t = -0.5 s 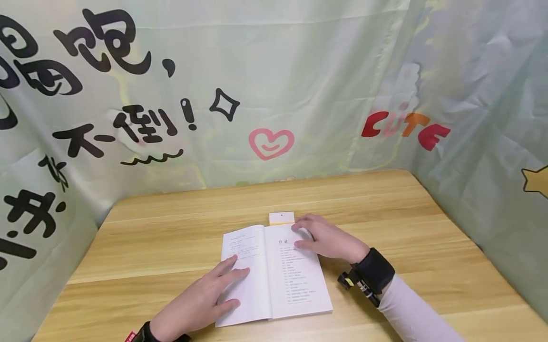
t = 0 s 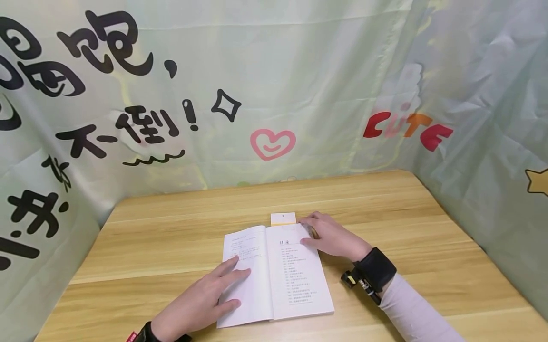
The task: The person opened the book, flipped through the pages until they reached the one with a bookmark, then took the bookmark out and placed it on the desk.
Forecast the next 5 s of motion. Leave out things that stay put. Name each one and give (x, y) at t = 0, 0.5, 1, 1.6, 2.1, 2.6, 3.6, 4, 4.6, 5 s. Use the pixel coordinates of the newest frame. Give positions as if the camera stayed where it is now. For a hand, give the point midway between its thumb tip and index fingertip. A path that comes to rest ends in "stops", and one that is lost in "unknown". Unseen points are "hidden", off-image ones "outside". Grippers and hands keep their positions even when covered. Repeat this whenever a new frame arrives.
right hand: (305, 233) (305, 232) (307, 232) (310, 233) (312, 235) (314, 233) (314, 228) stops

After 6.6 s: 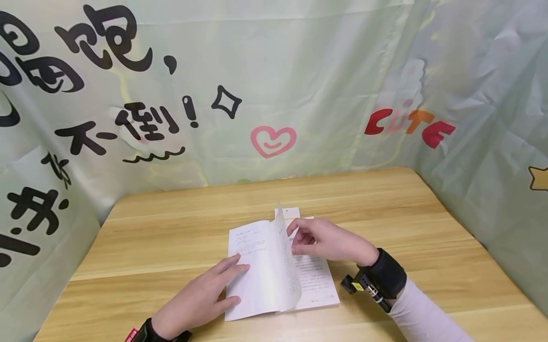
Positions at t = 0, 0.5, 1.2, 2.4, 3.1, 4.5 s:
left hand: (248, 285) (247, 285) (246, 286) (241, 284) (233, 283) (228, 266)
right hand: (296, 247) (289, 253) (284, 260) (277, 267) (272, 277) (269, 280)

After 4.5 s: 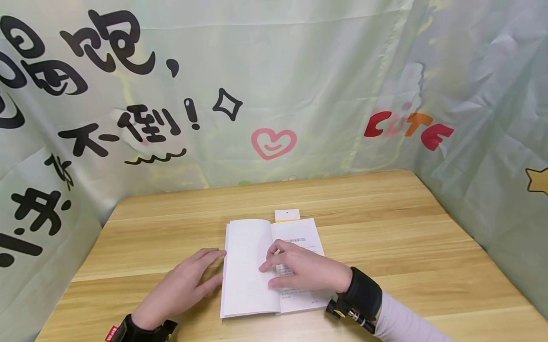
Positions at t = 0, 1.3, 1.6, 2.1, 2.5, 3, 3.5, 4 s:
left hand: (228, 266) (252, 284) (253, 286) stops
right hand: (270, 281) (267, 285) (267, 285) (269, 284) (272, 277) (286, 253) (306, 230) (310, 226)

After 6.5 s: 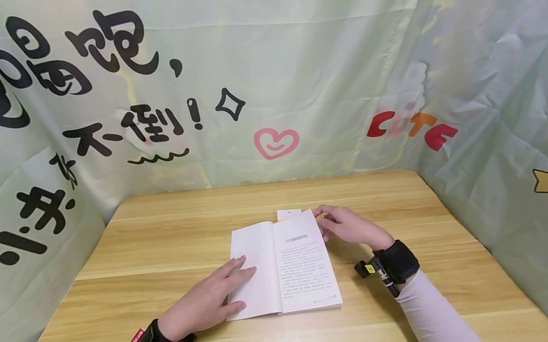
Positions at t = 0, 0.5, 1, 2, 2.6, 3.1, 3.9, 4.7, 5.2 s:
right hand: (320, 223) (316, 230) (310, 236) (294, 253) (286, 260) (282, 263) (278, 268) stops

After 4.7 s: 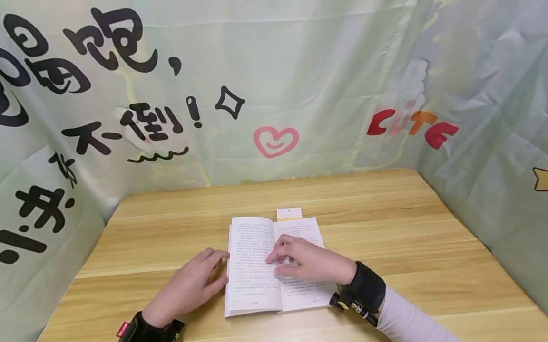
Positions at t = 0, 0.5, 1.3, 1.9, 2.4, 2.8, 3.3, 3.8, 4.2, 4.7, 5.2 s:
left hand: (233, 269) (230, 265) (250, 272) (255, 281) stops
right hand: (276, 270) (275, 270) (275, 271) (275, 271) (278, 266) (295, 243) (311, 226) (311, 225) (312, 225) (313, 223) (317, 220)

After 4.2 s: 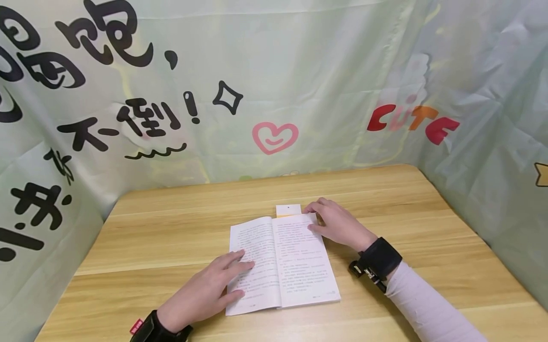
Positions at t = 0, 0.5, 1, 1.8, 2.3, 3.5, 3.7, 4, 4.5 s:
right hand: (312, 222) (312, 220) (317, 217) (312, 233) (303, 239) (283, 251) (282, 252) (279, 256) (277, 257)

